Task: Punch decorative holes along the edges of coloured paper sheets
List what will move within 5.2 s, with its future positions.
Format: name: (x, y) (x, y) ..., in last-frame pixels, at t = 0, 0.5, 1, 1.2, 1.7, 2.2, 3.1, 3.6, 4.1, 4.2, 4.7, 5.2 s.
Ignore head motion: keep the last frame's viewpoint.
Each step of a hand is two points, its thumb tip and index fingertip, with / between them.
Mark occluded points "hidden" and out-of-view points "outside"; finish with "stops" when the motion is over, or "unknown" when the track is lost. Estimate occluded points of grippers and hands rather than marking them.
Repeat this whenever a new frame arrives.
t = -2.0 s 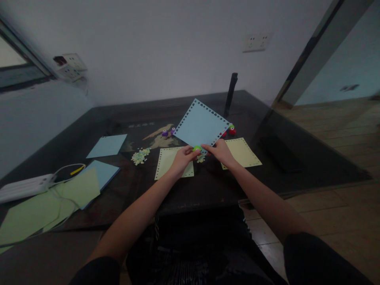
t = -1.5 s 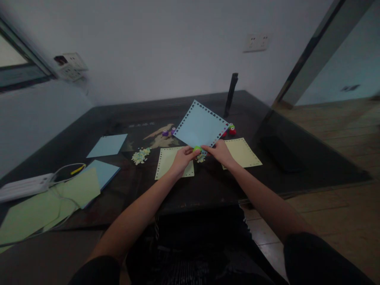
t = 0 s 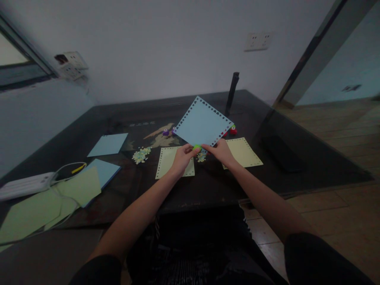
blue paper sheet with punched edges: (202, 123) (203, 124) (202, 124) (203, 125) (204, 126) (211, 121) (212, 120) (250, 106) (254, 117) (254, 116) (248, 119) (228, 134)
green craft punch: (197, 148) (197, 148) (198, 148) (198, 148) (200, 150) (200, 152) (196, 150) (200, 147) (206, 132) stops
left hand: (201, 149)/(200, 148) (201, 149)/(200, 148) (202, 149)/(200, 151) (202, 149)/(201, 150) (204, 152)/(203, 149) (204, 158)/(202, 147) (196, 147)/(198, 144) (204, 150)/(202, 146) (207, 135)/(207, 134) (208, 134)/(207, 133) (207, 132)/(206, 126) (208, 142)/(208, 143)
right hand: (202, 145)/(204, 146) (202, 146)/(204, 145) (203, 145)/(205, 146) (203, 145)/(206, 147) (204, 145)/(206, 146) (208, 140)/(209, 140) (211, 137)/(211, 137) (239, 125)/(241, 124) (251, 135)/(250, 134) (251, 134)/(249, 134) (248, 135)/(248, 133) (235, 145)/(235, 143)

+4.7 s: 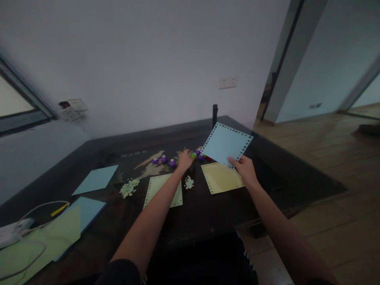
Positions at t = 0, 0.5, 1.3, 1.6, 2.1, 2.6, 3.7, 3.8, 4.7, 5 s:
blue paper sheet with punched edges: (226, 144) (210, 158) (218, 165) (222, 172) (222, 174) (222, 176) stops
left hand: (195, 157)/(193, 152) (194, 167)/(194, 168) (205, 176)/(204, 173) (210, 183)/(210, 180) (210, 185)/(212, 183) (211, 185)/(213, 183) (195, 180)/(198, 179) (184, 177)/(187, 177) (166, 187)/(162, 173) (166, 187)/(162, 175)
right hand: (228, 158)/(228, 156) (218, 168)/(218, 166) (234, 162)/(234, 158) (239, 168)/(238, 164) (238, 170)/(237, 167) (238, 172)/(237, 168) (233, 168)/(232, 166) (227, 168)/(226, 165) (175, 181)/(177, 172) (175, 180)/(177, 172)

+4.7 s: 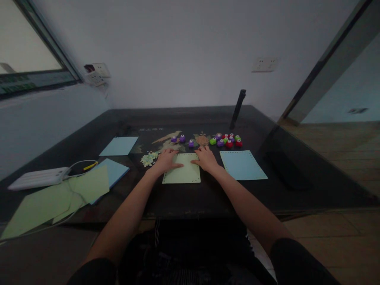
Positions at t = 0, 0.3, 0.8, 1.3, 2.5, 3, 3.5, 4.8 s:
light green paper sheet with punched edges: (183, 168) (183, 168) (184, 167) (180, 164) (178, 140) (167, 135) (172, 135) (187, 140)
purple craft punch: (191, 144) (191, 144) (191, 144) (191, 144) hidden (192, 141) hidden (207, 149)
left hand: (183, 165)/(179, 152) (183, 165)/(180, 153) (181, 164)/(180, 154) (174, 151)/(173, 147) (174, 147)/(174, 144) (171, 145)/(170, 141) (178, 148)/(177, 148) (188, 156)/(186, 155)
right hand: (192, 161)/(195, 154) (193, 160)/(194, 153) (193, 160)/(194, 153) (192, 155)/(194, 149) (200, 140)/(200, 146) (192, 144)/(195, 142) unknown

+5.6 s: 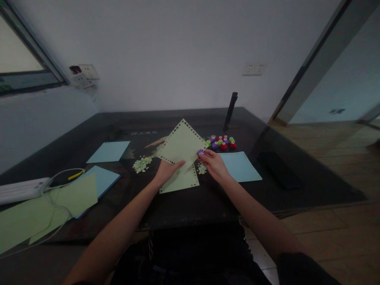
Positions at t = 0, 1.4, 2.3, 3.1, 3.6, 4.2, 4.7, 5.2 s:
right hand: (200, 154)/(203, 152) (200, 154)/(203, 152) (200, 155)/(204, 152) (200, 154)/(204, 152) (202, 154)/(206, 152) (201, 154)/(204, 151) (204, 152)/(203, 152) (206, 153)/(204, 160)

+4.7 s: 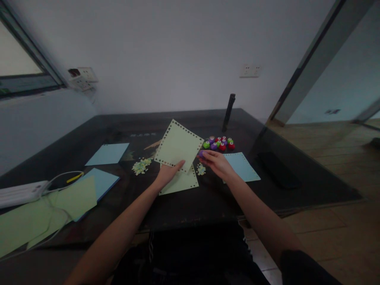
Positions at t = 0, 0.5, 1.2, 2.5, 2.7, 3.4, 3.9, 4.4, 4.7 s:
light green paper sheet with punched edges: (179, 146) (179, 145) (181, 146) (179, 148) (178, 148) (185, 147) (189, 148) stops
purple craft punch: (202, 155) (204, 160) (209, 159) (211, 160) (211, 157) (242, 139) (236, 144) stops
left hand: (183, 161)/(181, 151) (183, 162)/(181, 151) (184, 162)/(181, 151) (185, 163)/(182, 169) (184, 164)/(184, 166) (185, 164)/(181, 171) (184, 163)/(182, 168) stops
right hand: (203, 153)/(202, 153) (205, 154)/(203, 161) (208, 150)/(204, 163) (209, 151)/(205, 156) (210, 153)/(209, 153) (239, 142)/(240, 138) (235, 146)/(234, 143) (233, 146)/(233, 143) (237, 140)/(237, 137)

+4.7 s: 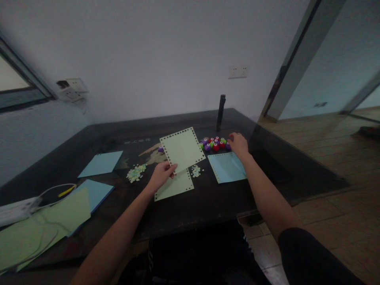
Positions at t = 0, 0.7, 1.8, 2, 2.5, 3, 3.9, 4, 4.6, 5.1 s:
light green paper sheet with punched edges: (182, 150) (187, 152) (220, 148) (228, 153) (231, 165) (230, 166) (226, 167) stops
left hand: (178, 166)/(175, 171) (177, 165)/(176, 170) (205, 157)/(202, 158) (213, 160)/(211, 156) (217, 170)/(219, 170) (215, 171)/(218, 172) (171, 165)/(173, 163) (163, 166)/(166, 163) (165, 177)/(161, 165) (165, 177)/(162, 165)
right hand: (229, 140)/(229, 137) (202, 151)/(204, 151) (234, 152)/(236, 150) (241, 156)/(242, 153) (243, 163)/(243, 158) (243, 165)/(242, 159) (228, 157)/(227, 156) (220, 158)/(218, 157) (180, 171)/(180, 161) (180, 170)/(180, 162)

